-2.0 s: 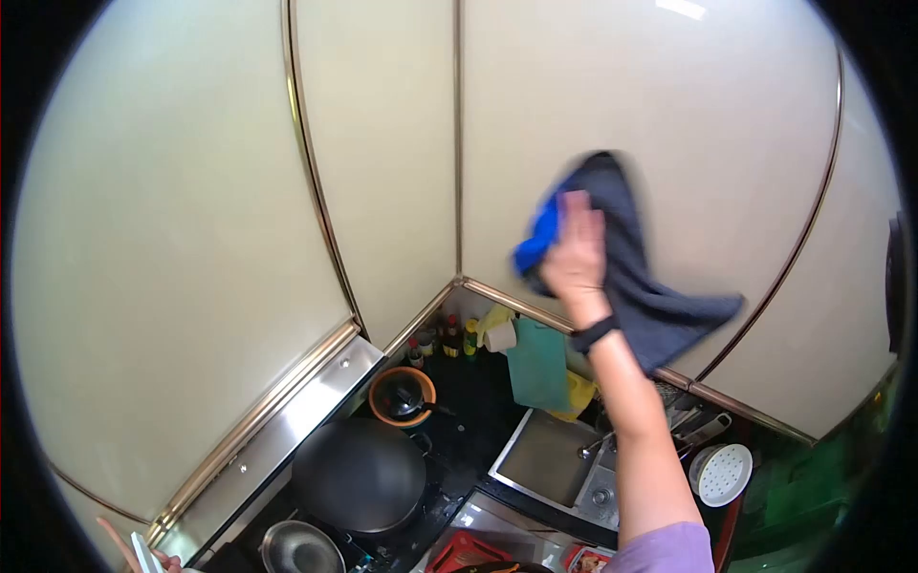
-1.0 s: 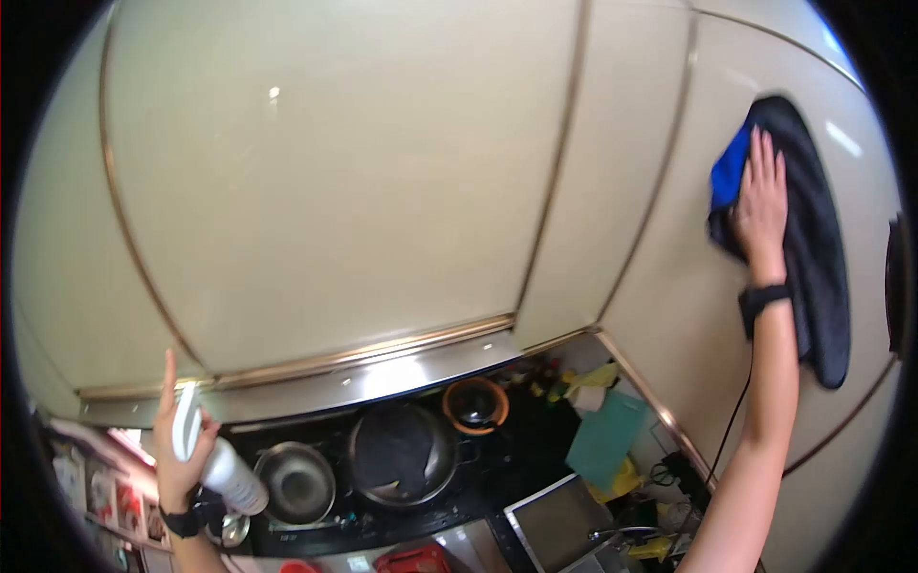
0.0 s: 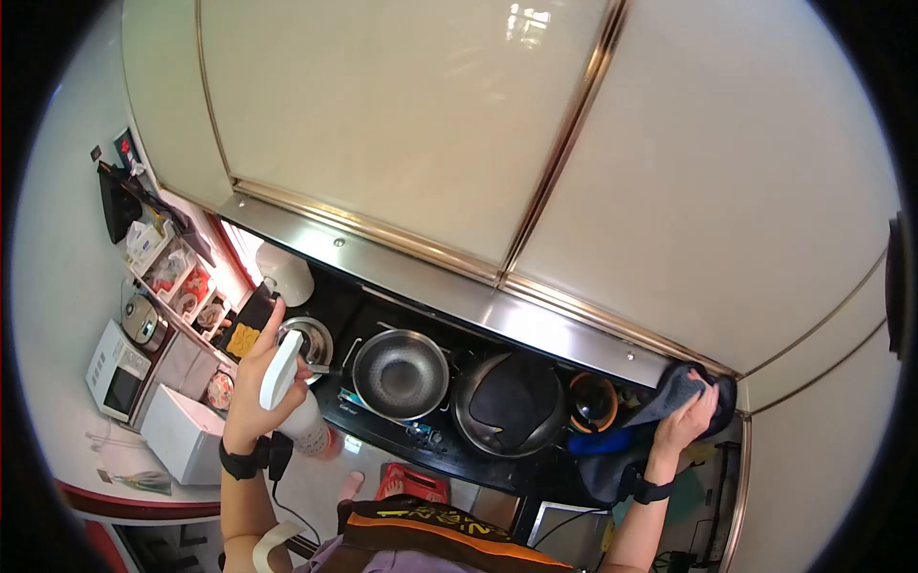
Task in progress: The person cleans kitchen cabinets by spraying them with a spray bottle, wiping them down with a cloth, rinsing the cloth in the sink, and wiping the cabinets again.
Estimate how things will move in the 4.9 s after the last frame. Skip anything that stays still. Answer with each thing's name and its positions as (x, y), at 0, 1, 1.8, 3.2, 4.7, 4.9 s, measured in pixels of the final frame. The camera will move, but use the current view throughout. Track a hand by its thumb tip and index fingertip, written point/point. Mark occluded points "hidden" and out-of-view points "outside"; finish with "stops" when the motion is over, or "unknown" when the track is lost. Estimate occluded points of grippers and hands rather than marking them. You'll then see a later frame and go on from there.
blue and gray cloth: (660, 418) (293, 285) (250, 263) hidden (220, 170) (217, 146)
white spray bottle: (296, 404) (207, 460) (205, 514) (235, 414) (232, 508) (232, 523)
left hand: (299, 382)/(299, 368) (200, 441)/(196, 432) (193, 498)/(159, 463) (249, 418)/(226, 376) (236, 501)/(228, 495) (235, 517)/(228, 513)
right hand: (698, 384)/(692, 375) (265, 241)/(274, 213) (240, 228)/(236, 200) unknown

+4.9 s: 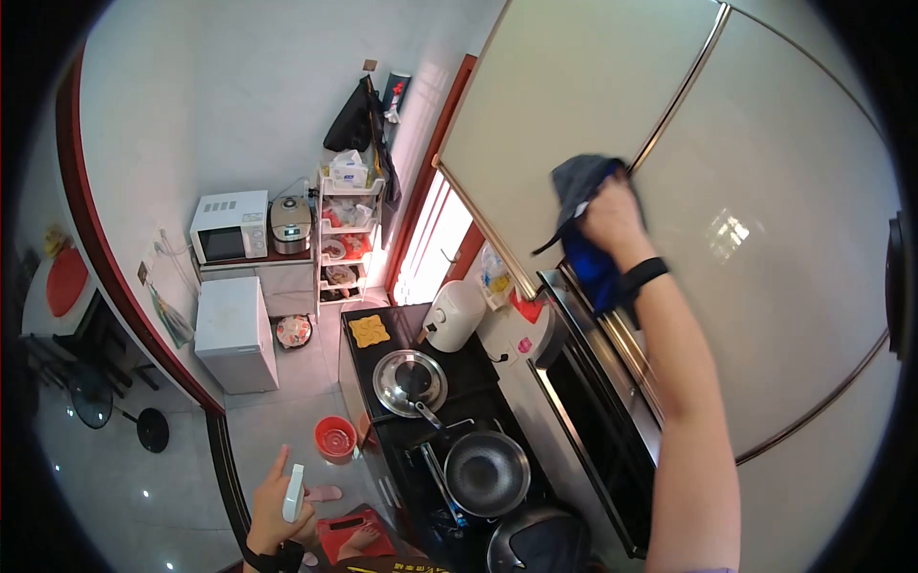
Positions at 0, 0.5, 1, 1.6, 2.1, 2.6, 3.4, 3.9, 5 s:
blue and gray cloth: (591, 226) (612, 102) (475, 225) (509, 309) (463, 250) (510, 304) (519, 328) outside outside
white spray bottle: (297, 504) (304, 488) (275, 512) (295, 499) (299, 495) (293, 503) (320, 514) (455, 550) outside
left hand: (308, 503)/(301, 494) (314, 484)/(315, 471) (285, 508)/(270, 473) (300, 484)/(295, 477) (306, 487)/(290, 442) (301, 494)/(287, 464) (339, 509)/(339, 501) (467, 560)/(481, 554) outside
right hand: (578, 198)/(576, 170) (598, 84)/(606, 63) (470, 213)/(474, 196) (506, 292)/(506, 271) (461, 240)/(463, 238) (499, 290)/(493, 277) (515, 336)/(511, 323) outside outside

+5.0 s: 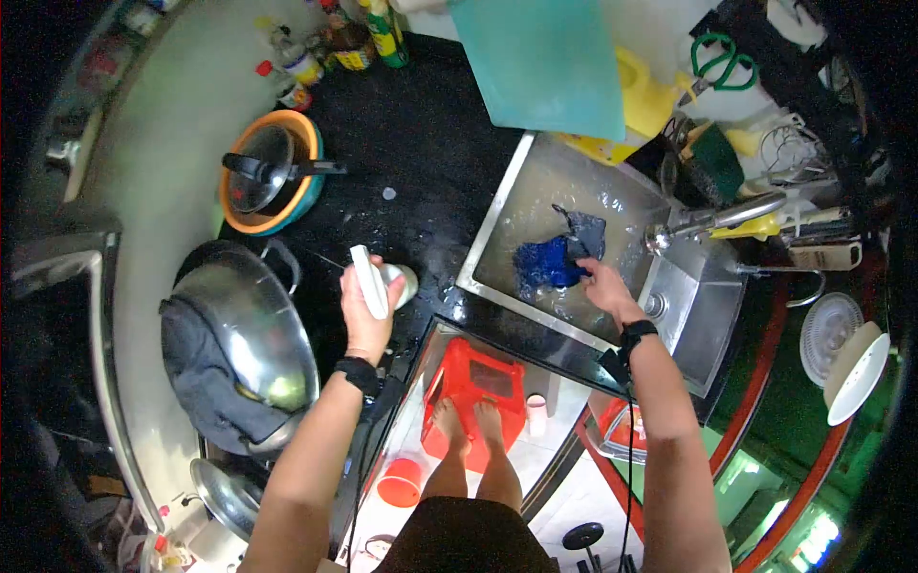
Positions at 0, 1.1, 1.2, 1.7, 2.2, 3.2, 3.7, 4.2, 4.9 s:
blue and gray cloth: (559, 254) (569, 271) (573, 267) (548, 280) (552, 272) (623, 272) (636, 240) (650, 228) (637, 212)
left hand: (400, 279)/(376, 261) (563, 268)/(572, 268) (565, 267)/(567, 260) (539, 252)/(547, 259) (552, 256)/(550, 244) (614, 242)/(628, 256) (660, 265)/(652, 245) (663, 229)/(664, 233) (661, 238)/(645, 222)
right hand: (584, 276)/(580, 259) (579, 272)/(581, 266) (584, 274)/(593, 264) (552, 303)/(555, 292) (565, 281)/(568, 261) (624, 239)/(630, 228) (628, 199)/(630, 197) (656, 179)/(652, 150) (635, 169)/(641, 174)

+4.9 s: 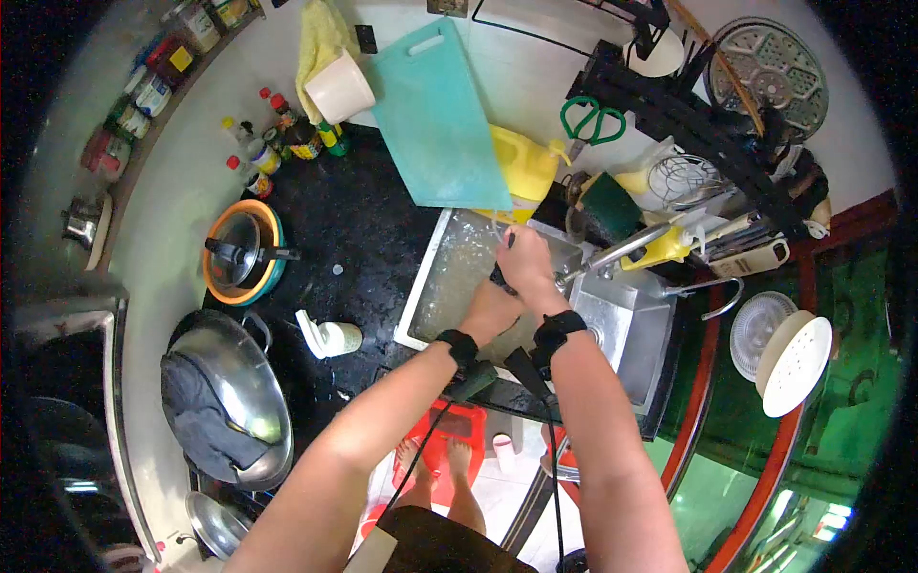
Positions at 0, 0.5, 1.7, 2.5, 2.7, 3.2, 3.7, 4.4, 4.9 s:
blue and gray cloth: (508, 272) (494, 288) hidden hidden hidden hidden hidden hidden hidden
left hand: (531, 289)/(520, 277) (493, 279)/(496, 284) unknown

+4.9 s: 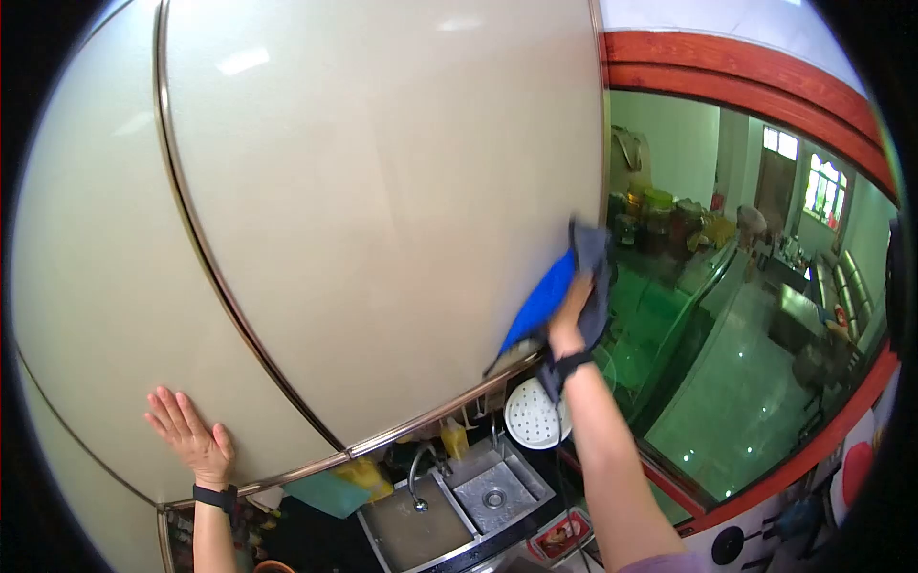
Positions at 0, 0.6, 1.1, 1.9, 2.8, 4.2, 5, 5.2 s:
blue and gray cloth: (567, 304) (311, 100) (588, 206) (573, 330) (309, 479) (190, 486) (105, 437) (182, 514)
left hand: (211, 418)/(175, 389) (213, 418)/(177, 387) (214, 416)/(178, 386) (218, 415)/(180, 384) (221, 475)/(190, 439) outside unknown
right hand: (553, 271)/(573, 255) (259, 77)/(286, 10) (577, 160)/(598, 140) (548, 316)/(560, 307) (264, 473)/(272, 461) (178, 478)/(145, 447) (96, 445)/(69, 411) (181, 524)/(160, 510)

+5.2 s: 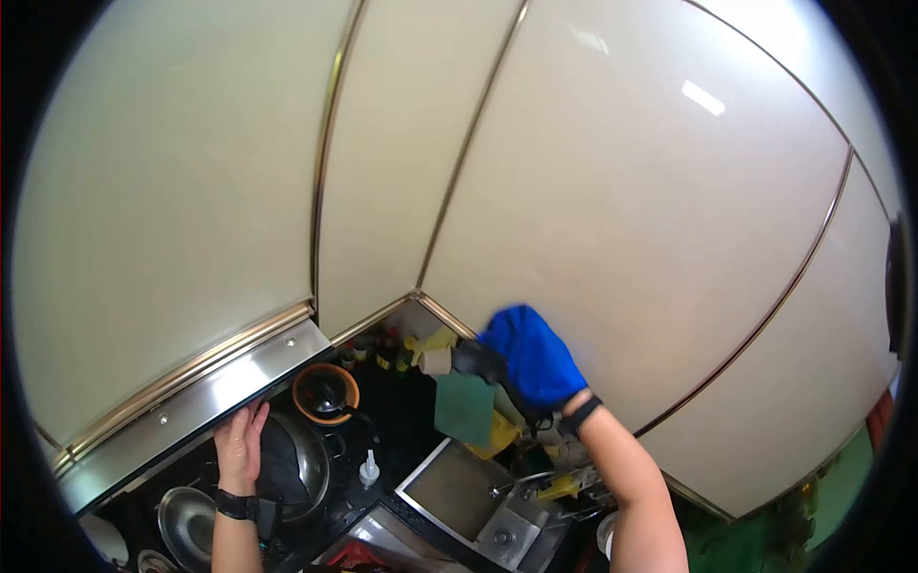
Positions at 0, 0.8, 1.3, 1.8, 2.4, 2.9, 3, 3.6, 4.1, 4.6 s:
blue and gray cloth: (519, 361) (601, 16) (497, 157) (437, 338) (497, 388) (628, 481) (639, 489) (592, 475) (439, 355) (383, 352)
left hand: (242, 407)/(235, 384) (201, 441)/(198, 412) (190, 444)/(192, 406) (190, 432)/(195, 397) (180, 414)/(201, 391) (183, 413)/(201, 396) (183, 412)/(201, 397) (186, 419)/(199, 394) (196, 427)/(203, 399) (199, 427)/(202, 398)
right hand: (500, 361)/(495, 332) outside (485, 138)/(493, 104) (427, 315)/(428, 286) (488, 368)/(485, 360) (618, 462)/(620, 449) (637, 469)/(641, 456) (592, 457)/(605, 437) (426, 334)/(430, 318) (366, 331)/(376, 305)

